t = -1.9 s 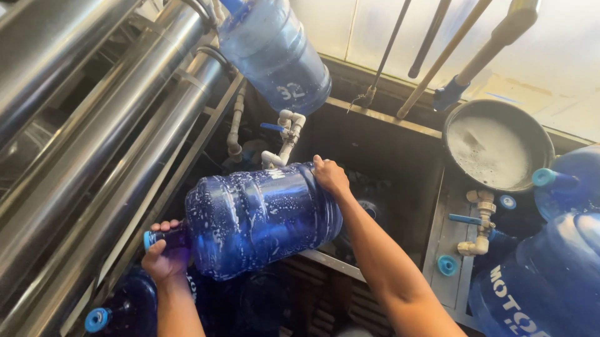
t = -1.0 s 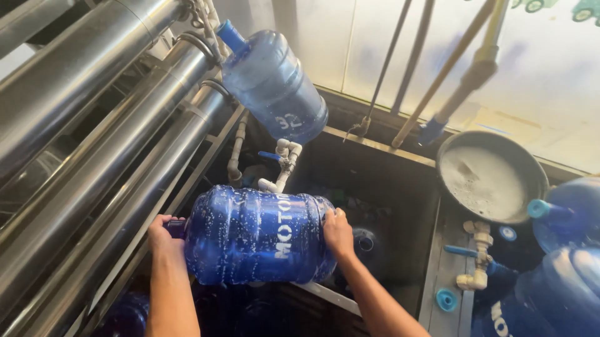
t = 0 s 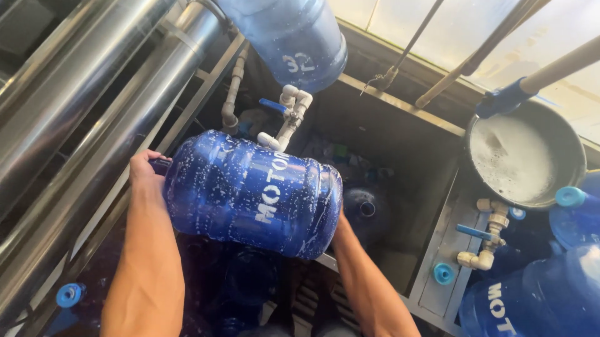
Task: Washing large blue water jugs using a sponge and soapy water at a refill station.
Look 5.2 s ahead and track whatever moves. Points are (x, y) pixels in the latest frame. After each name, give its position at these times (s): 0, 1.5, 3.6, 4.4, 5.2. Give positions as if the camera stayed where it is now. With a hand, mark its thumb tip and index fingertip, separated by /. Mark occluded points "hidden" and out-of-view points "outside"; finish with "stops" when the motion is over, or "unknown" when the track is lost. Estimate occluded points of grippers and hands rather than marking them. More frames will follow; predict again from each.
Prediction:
dark blue capped jug with white lettering: (250, 195) (218, 191) (257, 213) (238, 302) (242, 270)
thin brownish sponge pad: hidden (309, 235) (332, 207) (268, 216) hidden
left hand: (160, 153)/(160, 158) (130, 162)/(128, 168) (145, 197)/(142, 200) (207, 327)/(171, 309) (176, 274)/(152, 268)
right hand: (346, 179)/(329, 176) (300, 216)/(290, 232) (332, 207)/(341, 197) (265, 212)/(259, 182) (198, 279)/(188, 247)

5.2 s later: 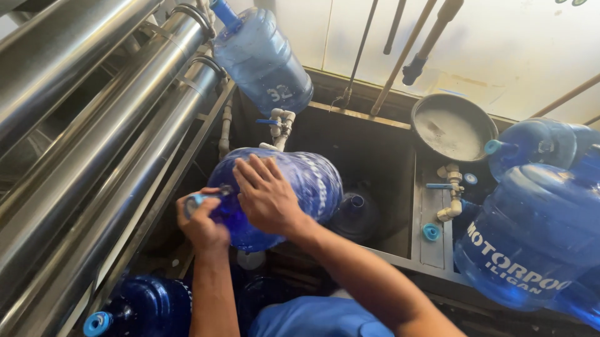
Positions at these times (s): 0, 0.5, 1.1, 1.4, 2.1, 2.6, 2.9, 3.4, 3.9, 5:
dark blue capped jug with white lettering: (267, 197) (256, 193) (263, 189) (253, 186) (263, 192) (267, 193) (260, 195) (275, 186) (266, 189) (238, 176)
left hand: (221, 199)/(204, 196) (189, 204)/(170, 192) (224, 189)/(201, 179) (192, 189)/(168, 177) (200, 184)/(175, 183) (224, 203)/(201, 188) (189, 192)/(168, 186) (231, 191)/(209, 183) (197, 199)/(179, 190) (148, 189)/(139, 186)
right hand: (239, 196)/(233, 170) (322, 176)/(326, 166) (235, 177)/(226, 154) (280, 144)/(271, 141) (254, 187)/(252, 167) (296, 155)/(284, 151) (313, 181)/(319, 165) (237, 182)/(218, 166) (315, 154)/(308, 150) (321, 169)/(317, 167)

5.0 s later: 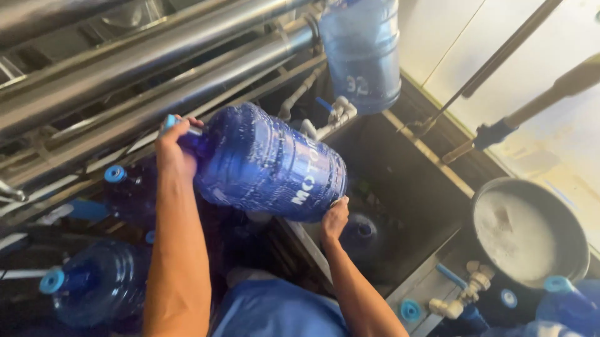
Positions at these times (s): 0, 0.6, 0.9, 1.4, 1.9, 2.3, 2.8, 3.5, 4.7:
dark blue capped jug with white lettering: (267, 164) (211, 162) (153, 195) (131, 220) (129, 240) (138, 242) (149, 250) (165, 256) (170, 254)
thin brownish sponge pad: hidden (301, 173) (238, 191) (161, 226) (134, 259) (142, 259) (130, 266) (166, 277) (360, 252)
left hand: (190, 129)/(186, 122) (122, 136)/(114, 122) (60, 174)/(38, 160) (61, 207)/(41, 195) (76, 246)/(61, 224) (87, 264)/(86, 242) (98, 272)/(98, 252) (129, 259)/(122, 244) (327, 226)/(321, 209)
right hand: (341, 204)/(339, 200) (307, 170)/(299, 174) (233, 192)/(237, 193) (155, 234)/(158, 222) (126, 260)/(132, 250) (135, 261)/(141, 256) (122, 261)/(134, 257) (163, 271)/(169, 269) (370, 247)/(364, 245)

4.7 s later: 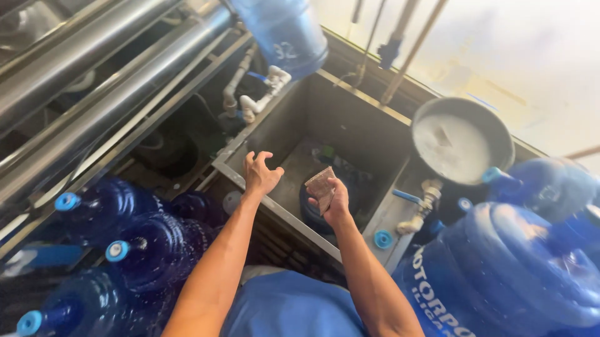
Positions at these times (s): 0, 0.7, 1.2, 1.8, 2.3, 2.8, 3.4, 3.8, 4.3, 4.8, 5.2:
light blue uncapped jug: (323, 204) (323, 204) (324, 211) (340, 193) (340, 172) (316, 165) (256, 155) (234, 144) (234, 143) (232, 137) (235, 138)
thin brownish sponge pad: (321, 186) (345, 226) (351, 231) (431, 168) (425, 159) (371, 167) (265, 147) (292, 137) (236, 154) (235, 152) (233, 150)
left hand: (279, 171)/(271, 157) (328, 193)/(324, 176) (331, 215)/(327, 205) (354, 184)/(352, 173) (341, 145)/(335, 136) (285, 142)/(274, 132) (206, 140)/(192, 134) (173, 129)/(159, 121) (168, 125)/(156, 118) (171, 120)/(159, 107) (165, 113)/(151, 107)
right hand: (327, 178)/(325, 180) (346, 226)/(348, 216) (361, 224)/(356, 220) (423, 173)/(432, 167) (418, 164)/(421, 162) (370, 173)/(367, 167) (266, 150)/(267, 134) (289, 139)/(292, 129) (239, 147)/(241, 128) (296, 135)/(302, 125) (237, 136)/(251, 119)

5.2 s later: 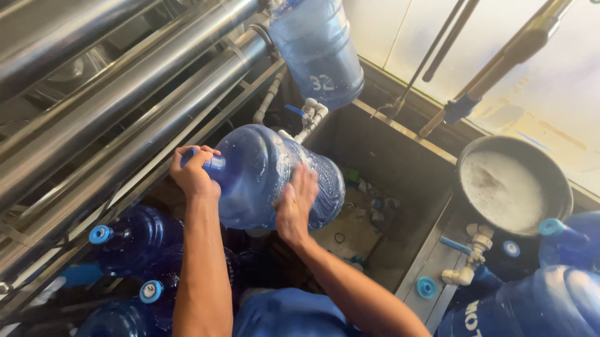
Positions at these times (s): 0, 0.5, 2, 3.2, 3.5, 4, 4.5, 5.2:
light blue uncapped jug: (276, 180) (268, 184) (269, 184) (286, 186) (281, 183) (282, 182) (275, 186) (274, 195)
left hand: (211, 157)/(197, 151) (200, 155)/(185, 147) (221, 168)/(210, 158) (225, 157)/(213, 144) (217, 150)/(204, 143) (223, 160)/(211, 151) (204, 159)/(189, 158) (206, 175)/(190, 168)
right hand: (288, 185)/(301, 164) (330, 179)/(330, 165) (273, 125)/(280, 148) (284, 193)/(288, 168) (343, 198)/(352, 192) (276, 154)/(285, 128) (312, 193)/(327, 181) (332, 200)/(342, 189)

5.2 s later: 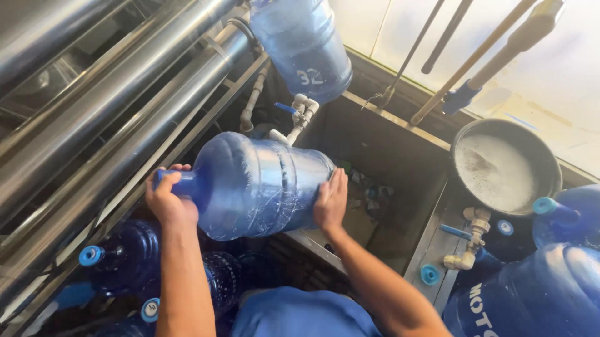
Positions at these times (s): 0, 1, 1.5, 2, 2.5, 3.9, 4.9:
light blue uncapped jug: (262, 186) (261, 181) (252, 186) (259, 178) (245, 185) (242, 175) (256, 182)
thin brownish sponge pad: hidden hidden hidden (267, 178) hidden (278, 182) hidden
left hand: (185, 174)/(167, 169) (179, 166)/(164, 169) (172, 179)/(157, 174) (184, 160)/(167, 158) (201, 178)/(179, 170) (153, 171)/(134, 174) (186, 160)/(167, 160)
right hand: (324, 182)/(334, 169) (290, 194)/(312, 174) (293, 145)/(289, 130) (266, 192)/(272, 166) (282, 140)/(271, 124) (275, 187)/(283, 162) (235, 217)/(223, 194)

